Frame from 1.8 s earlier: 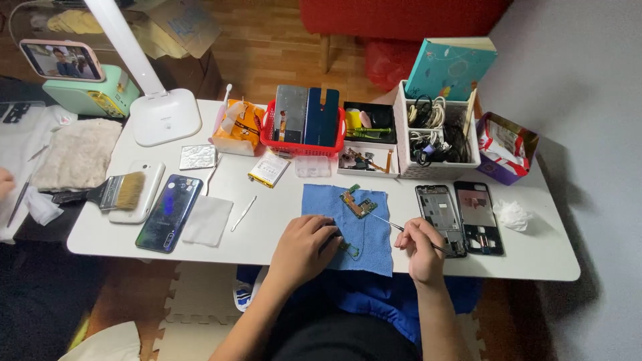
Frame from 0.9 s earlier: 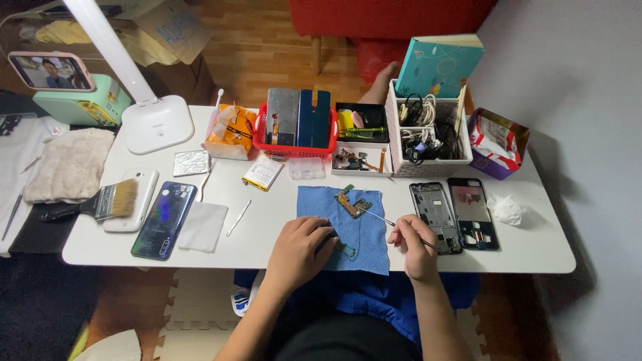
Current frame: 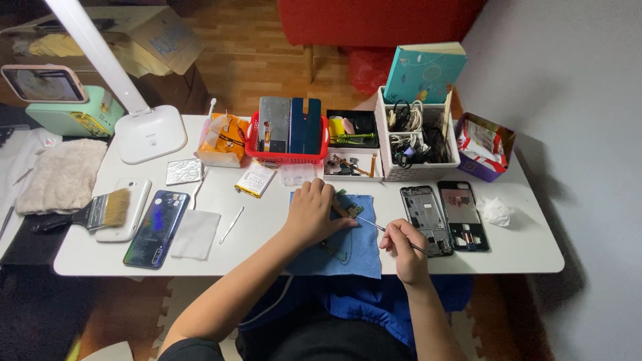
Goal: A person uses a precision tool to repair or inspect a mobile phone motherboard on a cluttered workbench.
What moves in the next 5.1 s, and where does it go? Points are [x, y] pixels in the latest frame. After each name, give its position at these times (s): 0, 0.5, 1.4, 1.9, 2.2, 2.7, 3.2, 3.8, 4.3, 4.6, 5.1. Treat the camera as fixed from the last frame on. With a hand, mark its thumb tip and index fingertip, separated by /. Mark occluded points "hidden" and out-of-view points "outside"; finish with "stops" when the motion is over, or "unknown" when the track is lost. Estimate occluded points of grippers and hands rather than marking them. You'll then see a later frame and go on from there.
thin metal precision tool: [393, 235] [389, 238] [398, 235] [399, 234] [401, 234] [402, 234] [400, 232] [398, 233] [405, 222] stops
right hand: [390, 225]/[383, 239] [382, 232]/[380, 229] [379, 231]/[375, 222] [380, 231]/[376, 222] [382, 229]/[382, 222] [385, 232]/[380, 224] [385, 229]/[386, 222] [386, 228]/[387, 230] [383, 213]/[387, 234] [384, 214]/[386, 224] [383, 217]/[384, 224]

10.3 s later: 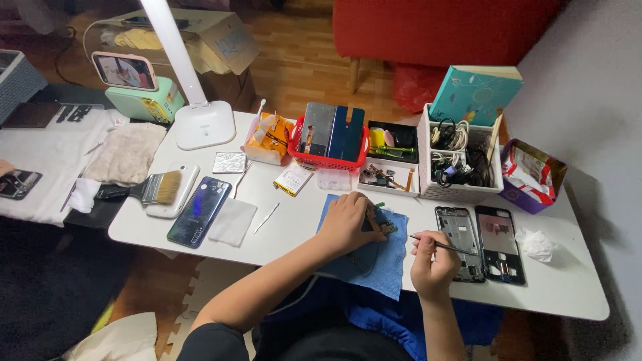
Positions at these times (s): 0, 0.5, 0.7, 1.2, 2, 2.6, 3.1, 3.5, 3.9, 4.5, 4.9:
thin metal precision tool: [441, 246] [439, 245] [439, 244] [441, 246] [440, 245] [440, 244] [440, 244] [442, 244] [442, 242] [427, 241] [429, 241]
left hand: [384, 239]/[369, 208] [384, 239]/[369, 210] [384, 239]/[368, 209] [384, 239]/[368, 211] [382, 239]/[367, 211] [382, 239]/[367, 210] [383, 240]/[368, 210] [364, 286]/[362, 254] [357, 282]/[355, 264] [354, 269]/[349, 252] [348, 269]/[347, 261]
right hand: [428, 238]/[417, 236] [425, 238]/[416, 235] [424, 237]/[415, 235] [427, 239]/[416, 237] [430, 235]/[414, 240] [430, 235]/[415, 240] [431, 235]/[414, 240] [432, 234]/[416, 240] [428, 236]/[416, 237] [415, 236]/[399, 242] [416, 234]/[401, 240]

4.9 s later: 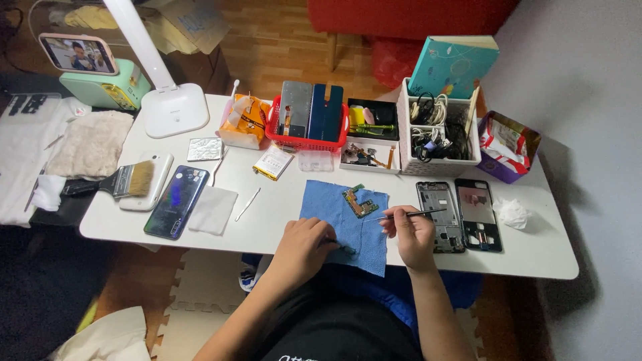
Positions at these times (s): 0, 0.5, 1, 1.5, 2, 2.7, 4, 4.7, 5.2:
thin metal precision tool: [410, 215] [420, 213] [420, 213] [414, 220] [392, 222] [385, 222] [390, 225] [397, 221] [397, 221]
small green circuit board with thin cable: [344, 248] [351, 226] [347, 219] [335, 201] [335, 201] [334, 201] [338, 201] stops
left hand: [332, 247]/[331, 239] [351, 208]/[348, 203] [344, 198]/[343, 193] [336, 202]/[341, 189] [330, 203]/[338, 189] [331, 202]/[339, 189] [334, 202]/[344, 194] [334, 203]/[344, 195] [339, 211]/[344, 196]
right hand: [398, 209]/[383, 215] [410, 206]/[394, 210] [417, 208]/[397, 213] [402, 213]/[386, 214] [382, 218]/[373, 214] [377, 217]/[368, 212] [379, 219]/[375, 221] [384, 213]/[376, 211] [377, 215]/[376, 214]

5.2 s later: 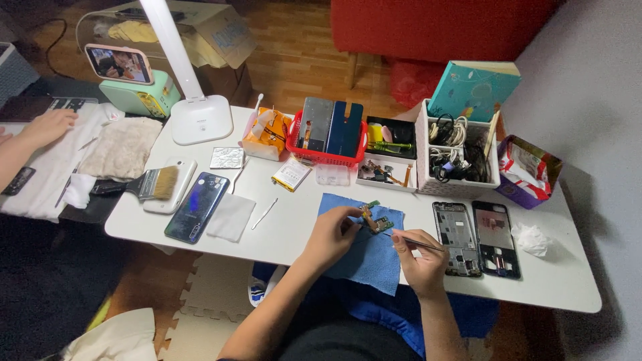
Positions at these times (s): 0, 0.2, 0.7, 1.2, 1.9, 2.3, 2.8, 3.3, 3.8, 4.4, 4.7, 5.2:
thin metal precision tool: [413, 241] [412, 246] [413, 249] [415, 240] [418, 254] [417, 251] [416, 241] [418, 247] [418, 250] [399, 242] [407, 244] [414, 246]
left hand: [355, 227]/[360, 212] [355, 226]/[362, 212] [355, 228]/[362, 214] [355, 226]/[360, 215] [356, 226]/[362, 222] [356, 226]/[362, 222] [358, 227]/[362, 220] [358, 225]/[362, 215] [348, 216]/[355, 208] [356, 225]/[356, 206] [362, 229]/[361, 215] [360, 222]/[356, 211]
right hand: [393, 234]/[393, 232] [391, 233]/[393, 243] [398, 229]/[403, 256] [398, 234]/[395, 237] [398, 236]/[400, 250] [399, 234]/[401, 250] [404, 235]/[398, 238] [418, 234]/[411, 254] [407, 242]/[396, 239] [396, 243]/[386, 238] [404, 240]/[394, 238] [410, 239]/[396, 238]

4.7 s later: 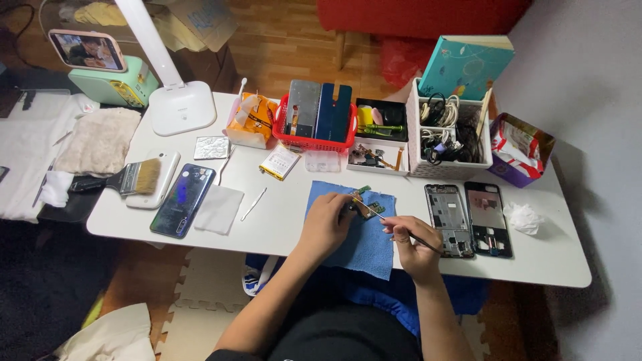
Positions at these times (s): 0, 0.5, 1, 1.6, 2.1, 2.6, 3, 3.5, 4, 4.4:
thin metal precision tool: [398, 227] [405, 229] [406, 227] [407, 229] [407, 229] [417, 236] [411, 236] [410, 239] [403, 233] [405, 232]
small green circuit board with thin cable: [348, 207] [344, 201] [342, 201] [344, 203] [343, 200] [339, 195] [331, 192] [323, 180] [323, 175] [330, 171]
left hand: [352, 213]/[351, 200] [350, 207]/[345, 195] [349, 207]/[345, 191] [348, 208]/[349, 202] [347, 206]/[347, 192] [343, 211]/[343, 184] [337, 206]/[336, 177] [336, 197]/[326, 172] [338, 196]/[318, 166] [344, 202]/[321, 164]

